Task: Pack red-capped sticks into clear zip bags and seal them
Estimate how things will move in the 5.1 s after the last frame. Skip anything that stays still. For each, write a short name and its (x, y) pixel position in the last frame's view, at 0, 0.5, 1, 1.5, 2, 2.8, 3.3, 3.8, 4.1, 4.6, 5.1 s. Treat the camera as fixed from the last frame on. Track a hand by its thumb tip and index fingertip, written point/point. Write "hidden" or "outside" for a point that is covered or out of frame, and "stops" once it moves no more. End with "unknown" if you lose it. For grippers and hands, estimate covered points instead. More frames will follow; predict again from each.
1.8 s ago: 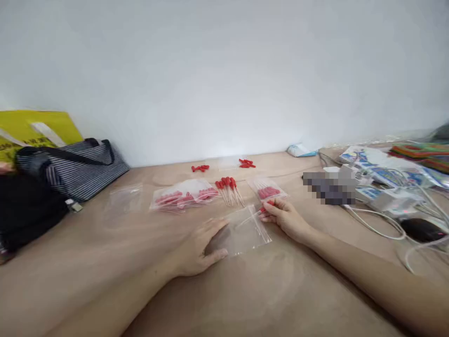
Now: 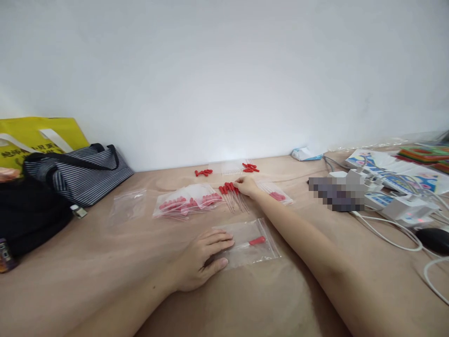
red-capped stick: (240, 195) (273, 192) (282, 211) (259, 225) (252, 235) (249, 239) (249, 239) (249, 239) (249, 239) hidden hidden
red-capped stick: hidden hidden hidden hidden hidden (242, 196) (242, 196) (249, 187) (287, 203) (266, 220) (262, 225)
left hand: (226, 261)/(238, 245) (225, 262)/(237, 244) (226, 261)/(238, 243) (227, 261)/(234, 231) (227, 261)/(235, 236) (228, 259)/(236, 240) (227, 259)/(238, 243) (226, 260)/(237, 244) (227, 259)/(238, 242) (227, 259)/(237, 232) (228, 257)/(237, 231)
right hand: (234, 184)/(234, 186) (277, 173)/(279, 179) (290, 193)/(292, 199) (269, 219)/(272, 217) (263, 239)/(261, 231) (274, 241)/(264, 242) (254, 198)/(252, 196) (245, 185)/(243, 174) (283, 195)/(291, 183) (276, 207)/(276, 207) (271, 217)/(272, 217)

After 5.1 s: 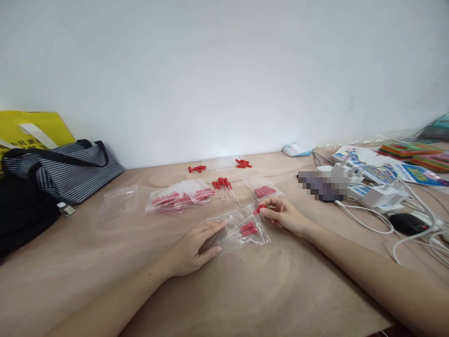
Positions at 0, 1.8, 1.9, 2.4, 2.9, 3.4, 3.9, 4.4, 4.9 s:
red-capped stick: hidden (236, 188) (237, 188) (254, 184) (272, 199) (249, 216) (239, 224) hidden hidden
red-capped stick: hidden hidden hidden (240, 191) (240, 191) (240, 191) (240, 191) (240, 191) (252, 182)
left hand: (220, 248)/(228, 223) (219, 250)/(230, 233) stops
right hand: (261, 209)/(263, 209) (231, 191)/(232, 190) (233, 193)/(234, 192) (252, 187)/(255, 172) (271, 194)/(278, 188) (257, 214)/(257, 212) (251, 221)/(251, 222) (247, 191)/(247, 192) (249, 176)/(250, 169)

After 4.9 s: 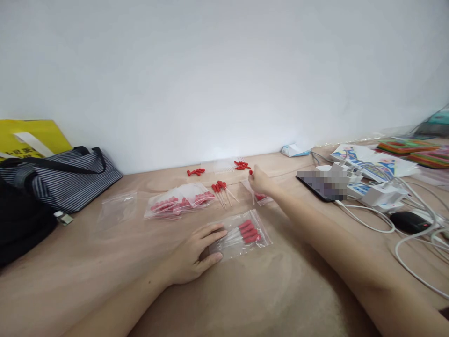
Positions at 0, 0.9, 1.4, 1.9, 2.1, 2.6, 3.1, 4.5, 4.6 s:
clear zip bag: (239, 235) (242, 234) (241, 234) (238, 234) (239, 235) (242, 232) (244, 233) (247, 237) (248, 237)
red-capped stick: (252, 184) (262, 207) (248, 217) (246, 218) (245, 220) (240, 225) hidden hidden hidden
left hand: (219, 255)/(229, 234) (223, 252)/(228, 225) (223, 253)/(230, 227) (222, 252)/(229, 224) (222, 252)/(229, 224) (223, 252)/(234, 233) (223, 252)/(235, 235) (223, 256)/(238, 242) (221, 252)/(235, 236)
right hand: (248, 178)/(249, 171) (265, 200)/(272, 198) (254, 210)/(259, 208) (252, 214)/(255, 211) (250, 217)/(253, 215) (251, 213)/(253, 213) (250, 220)/(251, 214) (250, 221)/(257, 223) (253, 216)/(260, 220)

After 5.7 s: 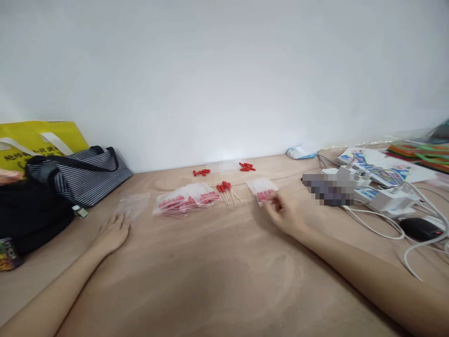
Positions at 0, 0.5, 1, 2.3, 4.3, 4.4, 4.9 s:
clear zip bag: (129, 212) (166, 278) (233, 244) (236, 241) stops
red-capped stick: (234, 192) (232, 192) (254, 192) (256, 221) (238, 237) stops
red-capped stick: hidden hidden hidden (233, 194) (246, 187) (255, 192) (272, 208)
left hand: (127, 218)/(121, 215) (135, 312)/(157, 273) (217, 253)/(229, 236) (217, 260)/(223, 233) (209, 255)/(226, 241) (210, 255)/(227, 240) (211, 253)/(225, 235)
right hand: (266, 203)/(268, 202) (222, 188)/(223, 185) (251, 198)/(252, 177) (261, 223)/(262, 219) (241, 189)/(238, 174) (253, 192)/(254, 172) (272, 201)/(280, 195)

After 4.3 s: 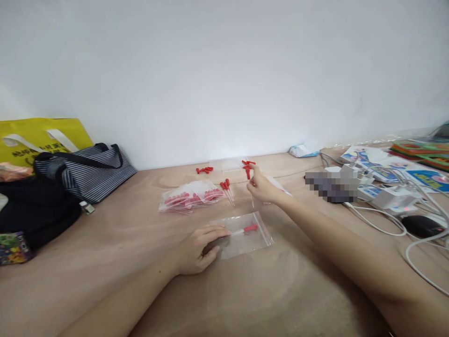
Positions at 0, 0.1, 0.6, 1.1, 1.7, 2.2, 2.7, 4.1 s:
red-capped stick: (250, 184) (260, 189) (277, 204) (257, 219) (243, 228) (242, 228) (242, 228) hidden
red-capped stick: hidden hidden (231, 189) (231, 189) (231, 189) (231, 189) (230, 187) (248, 220)
left hand: (216, 249)/(232, 236) (216, 249)/(232, 235) (217, 248)/(231, 230) (221, 249)/(229, 224) (221, 249)/(230, 226) (223, 249)/(233, 232) (223, 249)/(233, 233) (222, 248)/(230, 223)
right hand: (245, 186)/(242, 171) (257, 189)/(258, 170) (277, 198)/(284, 192) (261, 217)/(266, 216) (260, 226)/(258, 226) (234, 188)/(235, 190) (226, 181)/(229, 179) (256, 213)/(260, 212)

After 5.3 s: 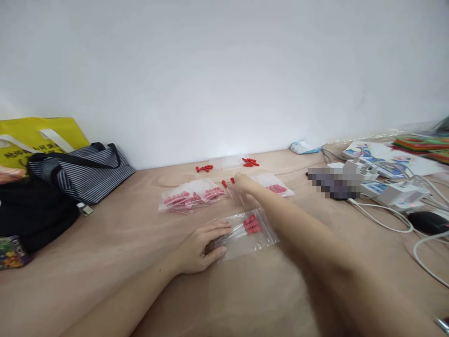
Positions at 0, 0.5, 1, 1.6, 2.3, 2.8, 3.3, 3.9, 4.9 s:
red-capped stick: hidden (284, 199) (266, 215) (248, 229) hidden hidden hidden hidden hidden
red-capped stick: (228, 190) (228, 190) (228, 190) (228, 190) (228, 190) (232, 184) (289, 201) (280, 204) (259, 216)
left hand: (225, 250)/(236, 233) (225, 247)/(236, 231) (225, 241)/(232, 225) (226, 244)/(233, 225) (218, 243)/(234, 226) (226, 248)/(234, 227) stops

